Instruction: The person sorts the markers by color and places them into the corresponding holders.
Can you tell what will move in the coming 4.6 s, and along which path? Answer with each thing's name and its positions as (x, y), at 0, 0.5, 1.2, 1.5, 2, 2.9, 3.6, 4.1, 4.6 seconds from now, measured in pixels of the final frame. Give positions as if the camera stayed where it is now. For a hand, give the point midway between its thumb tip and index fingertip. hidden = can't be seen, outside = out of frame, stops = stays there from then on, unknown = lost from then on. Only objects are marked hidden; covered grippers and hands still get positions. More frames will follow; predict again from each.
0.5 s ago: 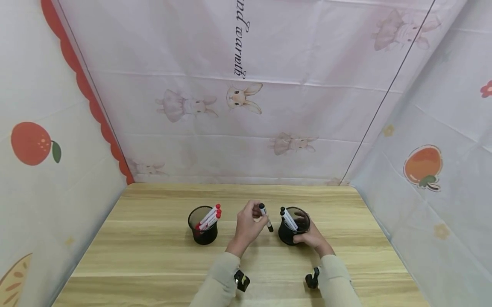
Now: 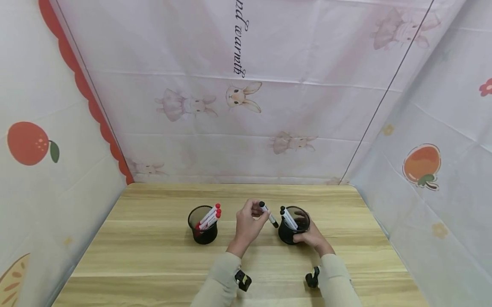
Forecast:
white marker with black cap: (269, 215) (271, 213) (276, 213) (279, 215) (283, 219) (289, 223) (293, 225) stops
left hand: (262, 208) (263, 206) (268, 208) (270, 209) (275, 213) (284, 219) (289, 223) (291, 225) (287, 224)

